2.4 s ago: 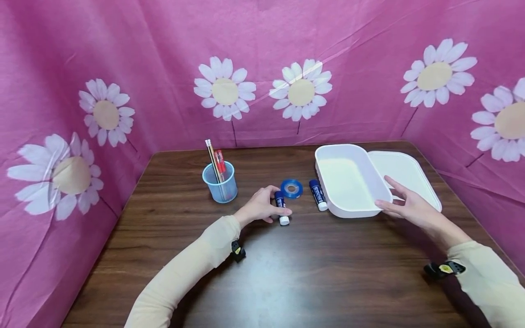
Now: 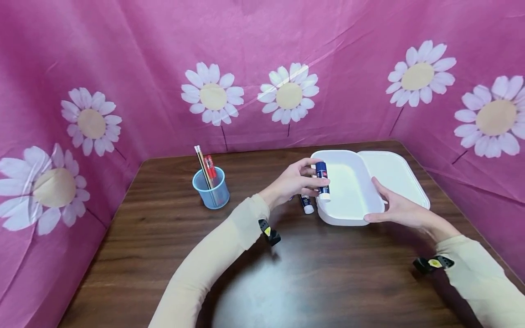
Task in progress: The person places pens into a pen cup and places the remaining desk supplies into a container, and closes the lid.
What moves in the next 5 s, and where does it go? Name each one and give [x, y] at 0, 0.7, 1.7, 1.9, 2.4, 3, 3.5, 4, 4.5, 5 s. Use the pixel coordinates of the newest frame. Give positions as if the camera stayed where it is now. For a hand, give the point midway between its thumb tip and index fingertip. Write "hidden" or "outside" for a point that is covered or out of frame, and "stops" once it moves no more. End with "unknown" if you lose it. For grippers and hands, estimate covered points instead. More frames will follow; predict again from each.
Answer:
blue and white glue stick: [323, 180] [355, 154] [357, 165] [354, 171] [352, 185] stops
blue tape roll: [290, 184] [290, 184] [290, 184] [290, 184] [290, 184] [290, 184] [290, 184] [290, 184] [279, 187] [280, 186]
left hand: [332, 170] [368, 144] [369, 160] [366, 167] [363, 181] [361, 178] [346, 157] [294, 165] [290, 187] [290, 190]

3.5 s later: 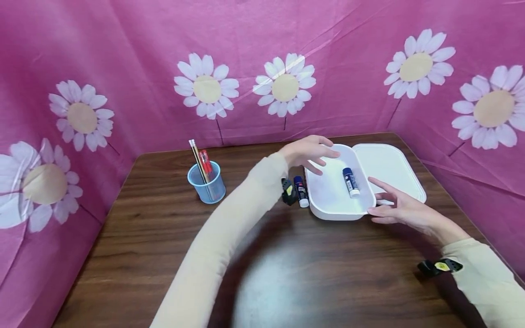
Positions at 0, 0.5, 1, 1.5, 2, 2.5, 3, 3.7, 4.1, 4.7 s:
blue tape roll: [283, 181] [283, 181] [275, 184] [276, 183] [278, 183] [286, 186] [297, 176] [324, 169] [333, 167] [332, 173]
left hand: [342, 151] [290, 160] [286, 181] [287, 185] [287, 183] [295, 181] [308, 171] [328, 162] [336, 161] [337, 167]

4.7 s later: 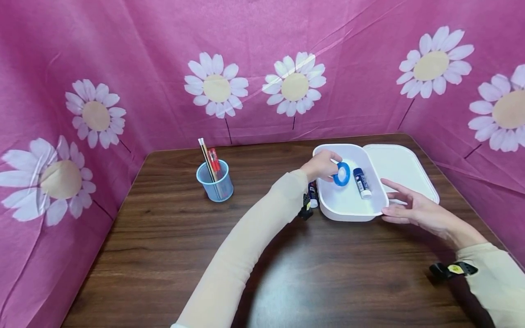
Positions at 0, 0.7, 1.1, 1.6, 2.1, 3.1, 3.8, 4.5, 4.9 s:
blue and white glue stick: [313, 194] [313, 194] [313, 194] [313, 194] [313, 194] [309, 191] [310, 190] [304, 180] [308, 169]
left hand: [347, 167] [348, 166] [348, 168] [352, 163] [326, 167] [317, 186] [320, 187] [314, 176] [323, 164]

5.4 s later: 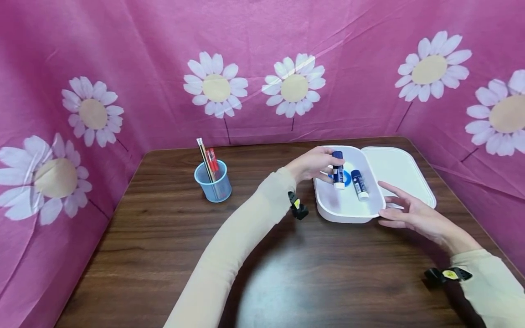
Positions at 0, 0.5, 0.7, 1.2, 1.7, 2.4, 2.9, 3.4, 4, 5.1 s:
blue and white glue stick: [338, 169] [347, 195] [347, 197] stops
white container lid: [399, 175] [399, 175] [399, 175] [399, 175] [399, 175] [398, 179] [400, 184] [403, 181] [402, 174] [416, 152]
left hand: [353, 162] [360, 185] [357, 187] [355, 186] [352, 170] [327, 182] [327, 182] [327, 182] [328, 183] [340, 170]
right hand: [388, 199] [390, 199] [389, 198] [389, 199] [447, 183] [455, 195] [449, 203] [437, 204] [403, 210] [422, 191]

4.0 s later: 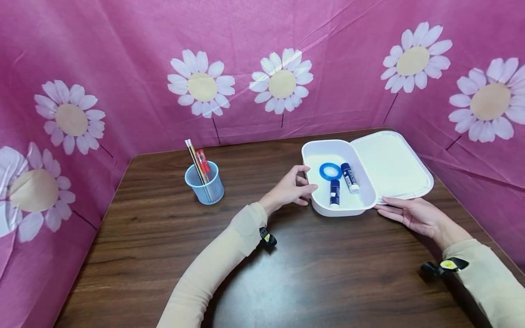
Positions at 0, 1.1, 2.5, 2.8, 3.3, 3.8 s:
white container lid: [391, 166] [404, 144] [346, 157] [343, 162] [338, 169] hidden
left hand: [320, 178] [332, 165] [332, 141] [328, 152] [319, 159] unknown
right hand: [394, 201] [411, 181] [392, 180] [383, 190] [374, 202] unknown

